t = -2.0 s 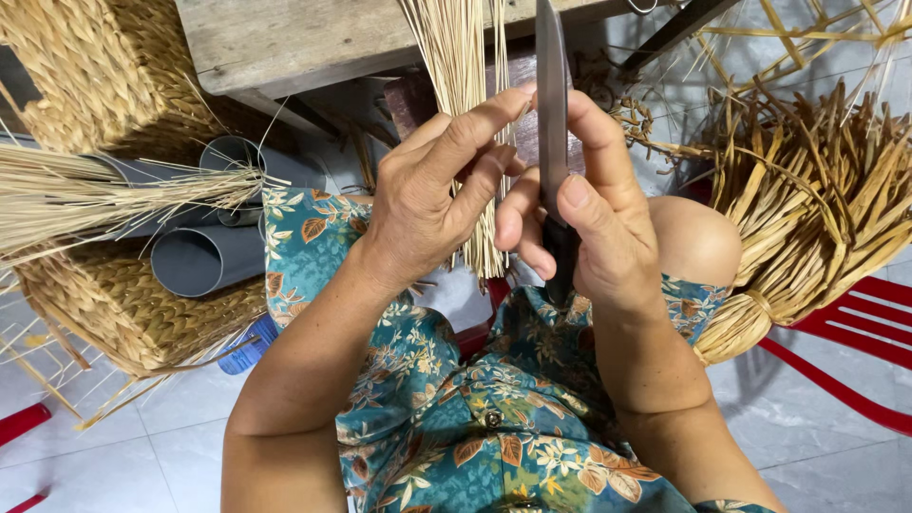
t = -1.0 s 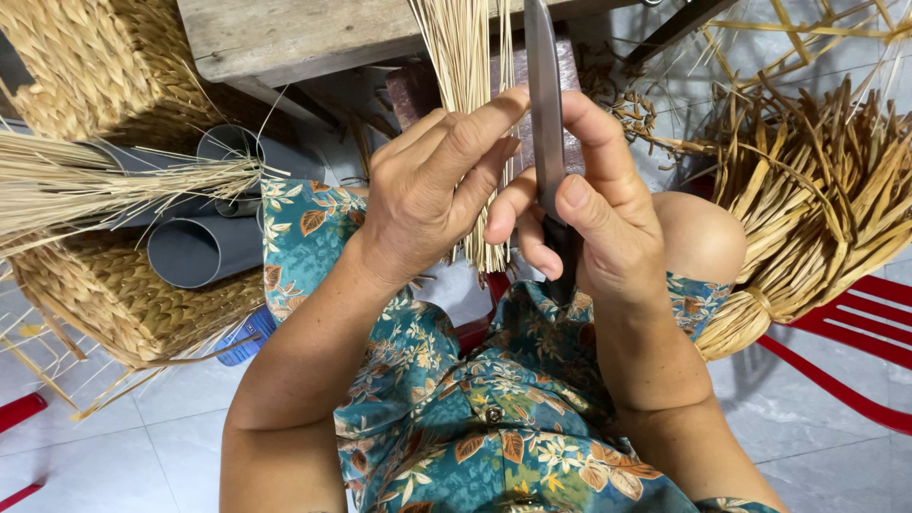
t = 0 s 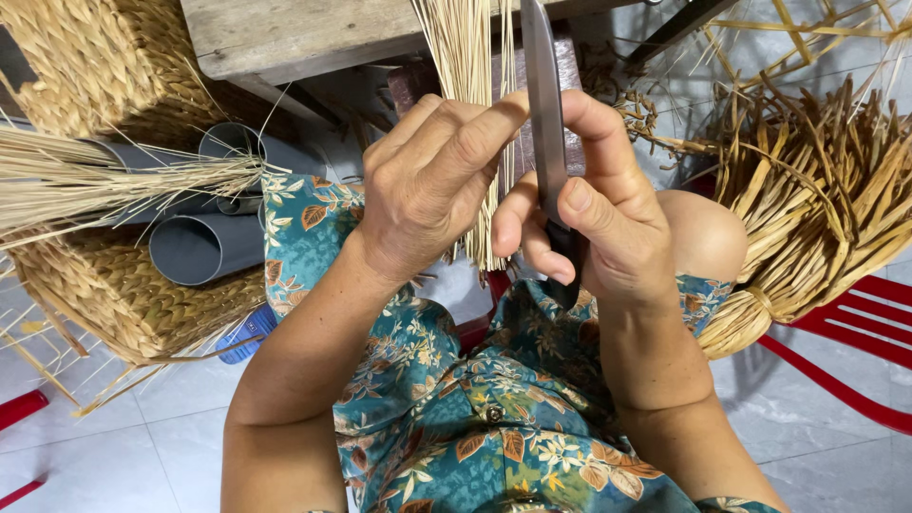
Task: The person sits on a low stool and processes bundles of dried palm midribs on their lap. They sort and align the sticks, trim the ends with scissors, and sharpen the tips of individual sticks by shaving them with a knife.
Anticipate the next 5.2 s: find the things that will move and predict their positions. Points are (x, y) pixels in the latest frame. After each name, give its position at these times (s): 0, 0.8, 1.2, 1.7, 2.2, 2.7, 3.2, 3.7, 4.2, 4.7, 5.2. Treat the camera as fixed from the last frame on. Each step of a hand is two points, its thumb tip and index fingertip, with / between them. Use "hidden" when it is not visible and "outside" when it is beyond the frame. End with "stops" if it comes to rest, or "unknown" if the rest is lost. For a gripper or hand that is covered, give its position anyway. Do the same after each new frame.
black-handled knife: (547, 143) (527, 145) (523, 145) (524, 141) (513, 134) (485, 148) (379, 246) (322, 341) (401, 251) (465, 158) (517, 87)
palm midrib stick: hidden hidden hidden (507, 114) (504, 110) (486, 138) (430, 157) (406, 213) (409, 191) (460, 150) (486, 119)
left hand: (485, 139)/(523, 93) (491, 126)/(498, 95) (494, 127)/(498, 99) (504, 120)/(497, 109) (484, 117)/(480, 109) (456, 169)/(421, 137) (409, 277)/(359, 282) (335, 322)/(305, 311) (377, 262)/(355, 263) (376, 248)/(347, 204) (395, 226)/(400, 192)
right hand: (581, 186)/(554, 111) (554, 179)/(533, 108) (548, 175)/(528, 115) (556, 163)/(534, 97) (541, 155)/(522, 98) (507, 193)/(497, 134) (415, 273)/(411, 229) (376, 323)/(342, 317) (418, 270)/(408, 225) (465, 181)/(469, 137) (513, 126)/(560, 61)

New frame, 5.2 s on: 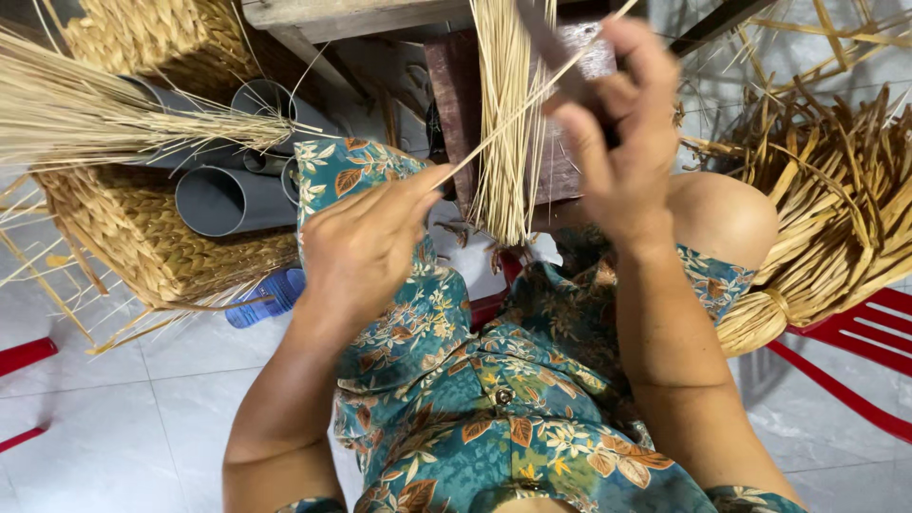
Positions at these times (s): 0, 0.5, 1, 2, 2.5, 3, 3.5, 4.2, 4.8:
black-handled knife: (567, 71) (675, 38) (740, 34) (636, 100) (659, 108) (652, 109) (615, 107) (662, 98) (700, 95)
palm midrib stick: (534, 100) (518, 127) (537, 131) (549, 142) (566, 151) (569, 151) (564, 109) (588, 127) (589, 97)
left hand: (431, 199)/(441, 164) (356, 250)/(367, 223) (336, 269)/(347, 243) (406, 278)/(425, 262) (444, 284)/(461, 275) (453, 286)/(471, 277) (505, 231)/(512, 204) (538, 211)/(560, 204) (559, 193)/(580, 184)
right hand: (557, 112)/(615, 47) (650, 65)/(736, 7) (728, 53)/outside (601, 87)/(572, 78) (622, 90)/(610, 82) (621, 88)/(598, 83) (560, 112)/(565, 116) (617, 91)/(603, 116) (647, 72)/(642, 98)

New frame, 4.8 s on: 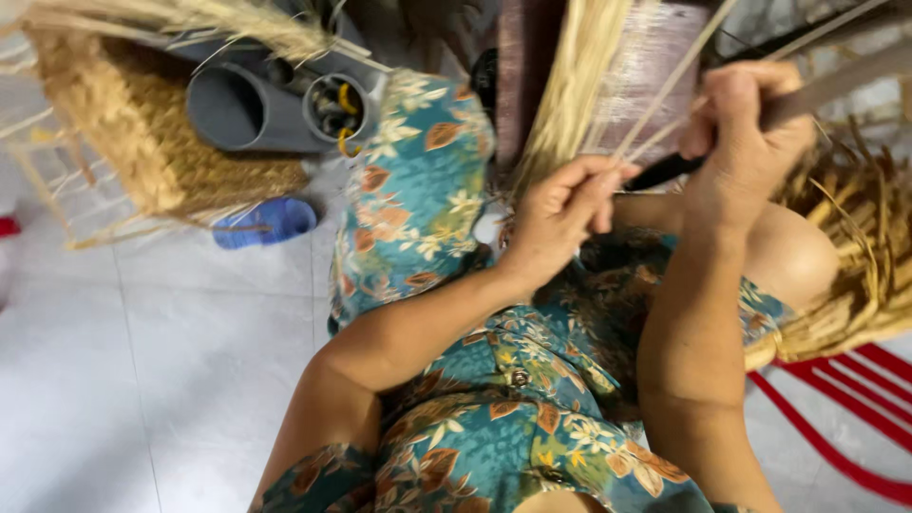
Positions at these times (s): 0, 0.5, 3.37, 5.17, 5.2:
black-handled knife: (784, 108) (888, 120) outside stops
palm midrib stick: (673, 83) (667, 101) outside (615, 17) (614, 14)
left hand: (611, 178)/(633, 174) (577, 197)/(594, 201) (557, 59)/(574, 60) (627, 55)/(649, 60) (631, 53)/(653, 58)
right hand: (744, 70)/(726, 97) (848, 72)/(810, 96) (820, 7)/outside unknown

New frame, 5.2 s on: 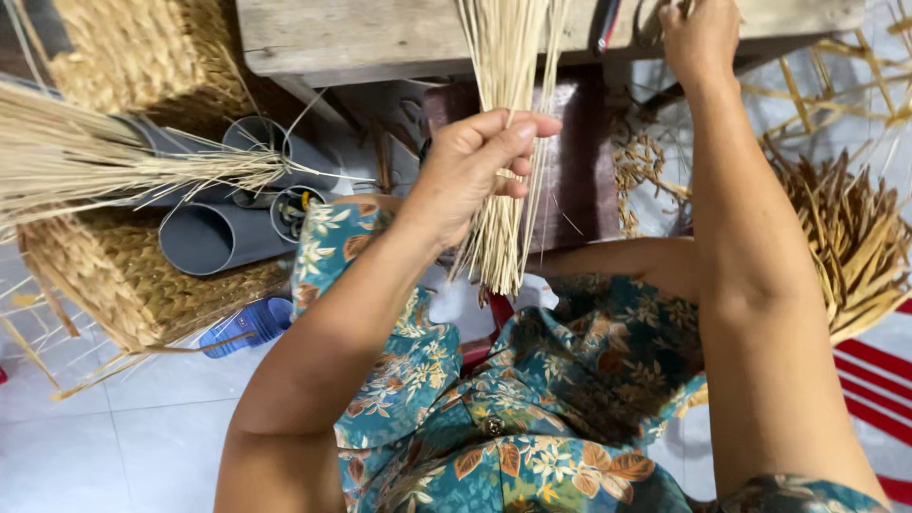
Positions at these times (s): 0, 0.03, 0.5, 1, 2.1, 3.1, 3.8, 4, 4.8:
palm midrib stick: (513, 100) (511, 98) (606, 45) (511, 74) (130, 201) hidden hidden hidden hidden
small bunch of palm sticks: (550, 78) (550, 78) (550, 78) (550, 78) (550, 78) (550, 78) (550, 78) (550, 78) (572, 139)
left hand: (530, 128)/(552, 127) (533, 127)/(555, 125) (607, 96)/(615, 80) (144, 137)/(179, 155) (204, 155)/(190, 139) (265, 179)/(199, 142) (497, 126)/(499, 93) (503, 135)/(507, 114) (518, 142)/(524, 112)

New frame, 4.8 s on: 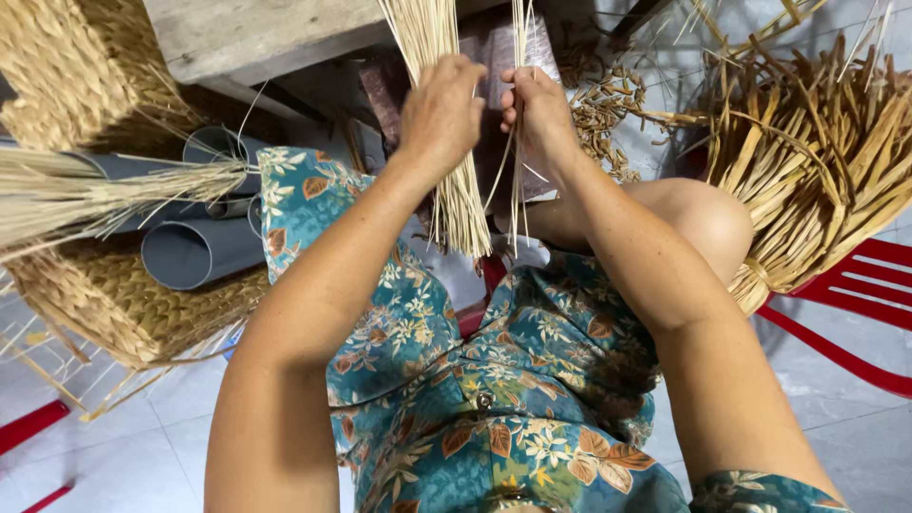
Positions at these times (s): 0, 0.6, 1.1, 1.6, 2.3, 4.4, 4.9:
small bunch of palm sticks: (519, 86) (507, 80) (511, 99) (516, 115) (518, 131) (566, 57) (550, 75)
left hand: (481, 101)/(481, 68) (497, 85)/(478, 60) (513, 106)/(515, 115) (516, 91)/(519, 106) (520, 90)/(538, 93) (543, 75)/(558, 60) (515, 40)/(517, 55)
right hand: (516, 55)/(497, 65) (494, 73)/(477, 79) (511, 60)/(495, 72) (536, 48)/(540, 60) unknown

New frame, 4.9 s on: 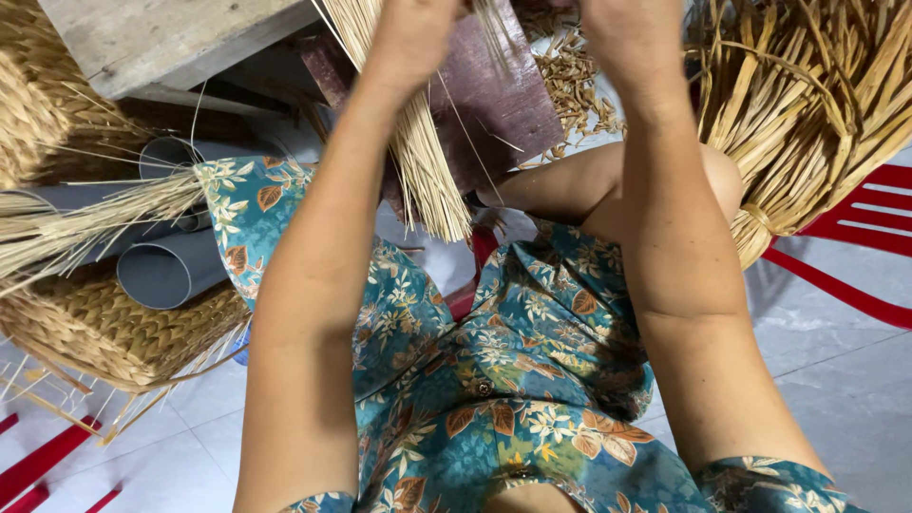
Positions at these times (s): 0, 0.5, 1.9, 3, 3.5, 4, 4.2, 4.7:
small bunch of palm sticks: (490, 26) outside outside outside outside (421, 41) (471, 65) (459, 15)
palm midrib stick: hidden hidden (441, 52) outside outside hidden hidden hidden
left hand: outside/(471, 1) outside outside outside outside unknown

